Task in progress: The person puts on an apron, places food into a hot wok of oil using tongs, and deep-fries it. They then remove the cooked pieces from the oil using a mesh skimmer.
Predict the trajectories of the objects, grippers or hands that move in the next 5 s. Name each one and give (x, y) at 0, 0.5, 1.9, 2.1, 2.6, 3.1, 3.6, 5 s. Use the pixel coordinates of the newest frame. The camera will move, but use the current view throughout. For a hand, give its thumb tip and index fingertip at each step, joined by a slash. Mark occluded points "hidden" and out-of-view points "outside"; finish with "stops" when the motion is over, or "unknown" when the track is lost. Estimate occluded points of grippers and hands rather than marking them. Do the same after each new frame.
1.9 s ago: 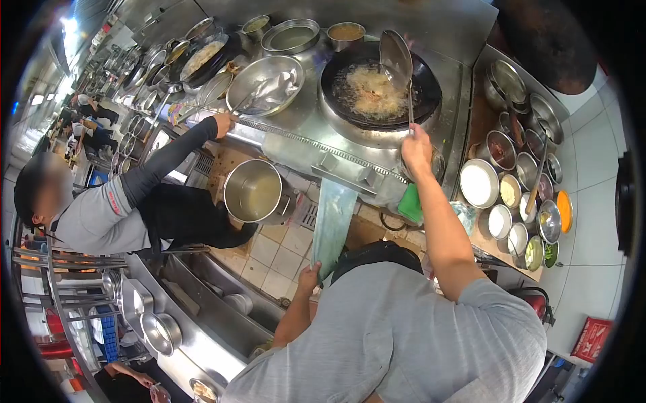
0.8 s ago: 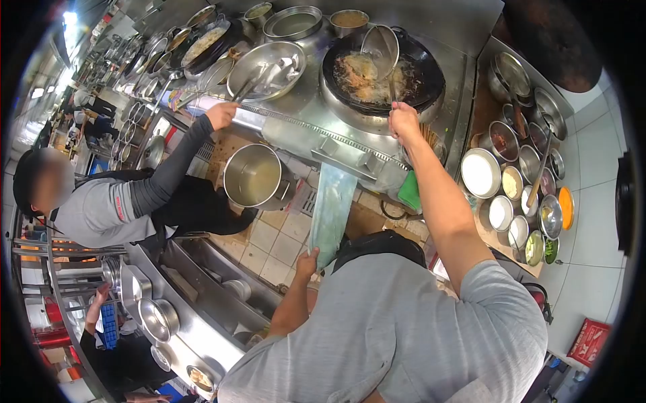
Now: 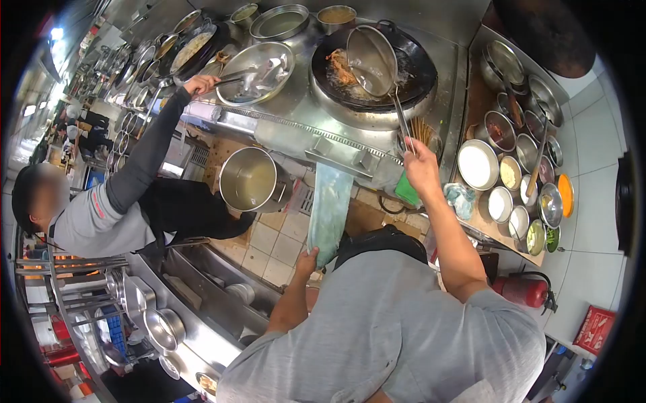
long-handled mesh skimmer: (371, 60) (351, 80) (361, 53) (358, 52) (354, 53) (361, 61) (359, 66) (352, 73)
reddish-brown fried meat: (341, 68) (341, 68) (343, 72) (346, 71) (342, 73) (332, 73) (327, 68) (326, 69)
right hand: (409, 153)/(407, 140) (451, 156)/(447, 143) (400, 123)/(395, 108) (394, 121)/(389, 105) (391, 121)/(385, 109) (384, 119)/(381, 112) (381, 118)/(379, 111) (387, 127)/(383, 120)

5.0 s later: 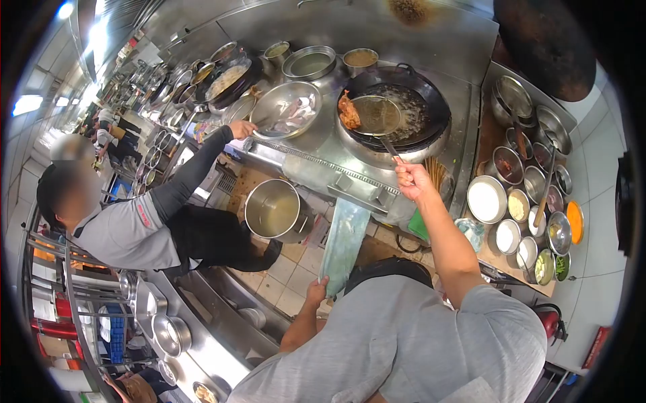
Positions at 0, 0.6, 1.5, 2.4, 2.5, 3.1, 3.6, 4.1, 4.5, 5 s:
long-handled mesh skimmer: (372, 115) (368, 114) (488, 80) (517, 101) stops
light blue cloth: (344, 245) (347, 246) (355, 242) (373, 233) (374, 232) (365, 226) (353, 228) (358, 230) (368, 234) (396, 233)
reddish-brown fried meat: (348, 111) (351, 110) (482, 78) (517, 99) stops
left hand: (327, 276)/(329, 279) (329, 277)/(329, 279) (332, 283)/(334, 280) (339, 284)/(340, 284) (337, 284)/(338, 284) (313, 285)/(317, 282) (303, 282)/(308, 281) (305, 284)/(308, 284) (316, 286)/(315, 287) (351, 272)/(348, 279)
right hand: (400, 164)/(397, 158) (401, 166)/(397, 160) (503, 130)/(500, 127) (426, 214)/(419, 215) (405, 232)/(401, 232) (379, 231)/(376, 232) (383, 232)/(381, 232) (381, 232)/(378, 233) (396, 239)/(395, 247) (521, 137)/(510, 139)

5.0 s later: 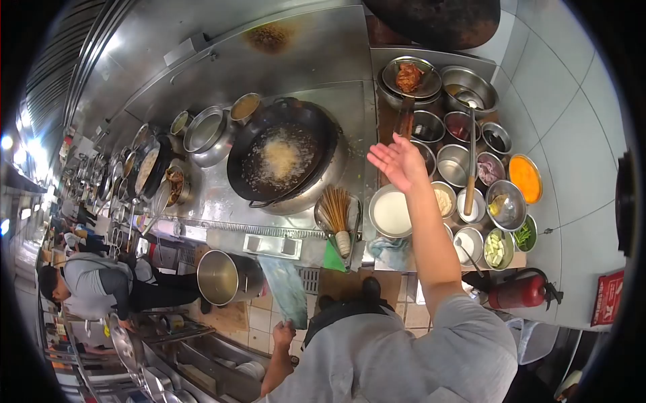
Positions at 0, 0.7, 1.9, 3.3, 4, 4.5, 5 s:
long-handled mesh skimmer: (411, 78) (409, 79) outside (193, 259) (294, 135) (281, 160) (285, 149)
light blue cloth: (287, 291) (276, 296) hidden (270, 271) stops
reddish-brown fried meat: (409, 77) (403, 77) outside outside stops
small steel bowl: hidden outside outside outside (245, 329) (240, 318) (235, 318)
pale battered food pieces: hidden outside outside outside (247, 330) (241, 320) (236, 319)
left hand: (289, 319)/(290, 326) (285, 343)/(291, 345) (284, 392)/(287, 391) outside (249, 352)/(252, 351) (243, 340)/(245, 342) (238, 337)/(239, 339)
right hand: (396, 135)/(387, 141) (406, 115)/(398, 111) outside (261, 347)/(255, 341) (320, 191)/(315, 187) (318, 203)/(314, 200) (313, 205)/(309, 199)

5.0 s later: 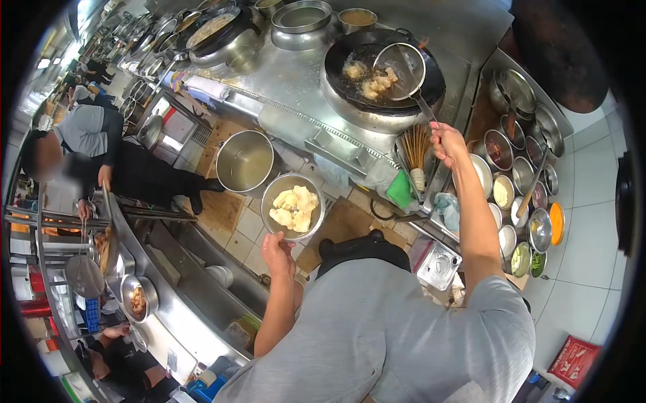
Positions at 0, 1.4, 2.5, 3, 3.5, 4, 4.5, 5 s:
long-handled mesh skimmer: (399, 72) (381, 63) (455, 80) (449, 74) (426, 54) (405, 45) (409, 34) (372, 45)
small steel bowl: (293, 207) (305, 202) (439, 52) (389, 41) (236, 242) (191, 336) (196, 347) (192, 350)
pale battered food pieces: (294, 208) (302, 203) (411, 60) (411, 67) (409, 56) (389, 63) (387, 75) (387, 75)
left hand: (279, 232)/(279, 235) (289, 227)/(288, 232) (415, 66)/(413, 60) (364, 61)/(358, 63) (239, 263)/(242, 265) (196, 342)/(200, 336) (200, 350)/(204, 345) (194, 337)/(202, 329)
right hand: (434, 131)/(432, 124) (423, 138)/(419, 128) (465, 164)/(459, 153) (463, 146)/(461, 138) (452, 106)/(448, 99) (449, 96)/(445, 87) (446, 97)/(445, 88) (401, 101)/(400, 94)

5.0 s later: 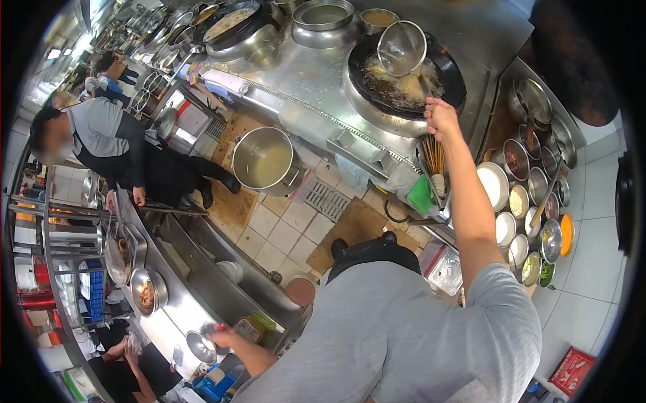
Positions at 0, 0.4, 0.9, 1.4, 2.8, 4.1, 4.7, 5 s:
long-handled mesh skimmer: (402, 48) (401, 52) (403, 63) (404, 51) (455, 44) (454, 41) (485, 58) (467, 57)
left hand: (204, 334)/(213, 326) (246, 282)/(252, 281) (335, 215)/(334, 213) (389, 213)/(387, 201) (387, 209)/(386, 198) (385, 211)/(379, 200) (362, 177)/(348, 169) (357, 183)/(353, 182)
right hand: (428, 107)/(427, 99) (426, 125)/(423, 115) (435, 137)/(431, 127) (443, 128)/(438, 118) (476, 118)/(475, 111) (476, 113)/(474, 105) (492, 142)/(495, 133) (477, 139)/(477, 130)

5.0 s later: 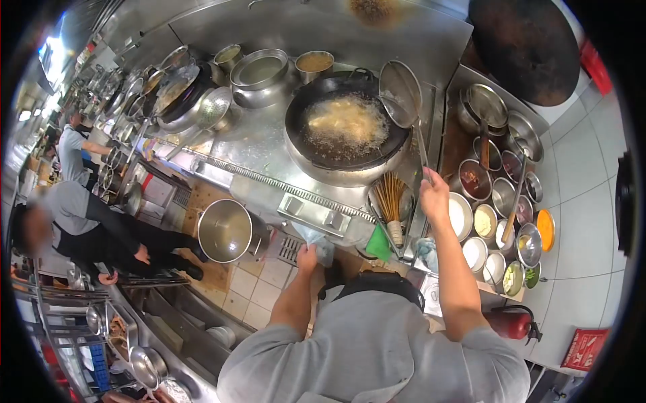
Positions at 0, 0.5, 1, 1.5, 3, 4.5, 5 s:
long-handled mesh skimmer: (400, 94) (382, 118) (372, 127) (379, 105) (332, 121) (344, 113) (344, 113)
light blue cloth: (317, 244) (320, 262) (301, 263) stops
left hand: (315, 245)/(312, 243) (325, 282)/(324, 282) (291, 286)/(291, 285) (278, 297)/(277, 293) (279, 296)/(276, 297) (275, 292)/(274, 291) (281, 296)/(281, 295)
right hand: (424, 182)/(423, 170) (392, 190)/(393, 179) (385, 207)/(386, 196) (396, 204)/(399, 187) (385, 218)/(381, 201) (392, 366)/(393, 367) (392, 356)/(391, 355)

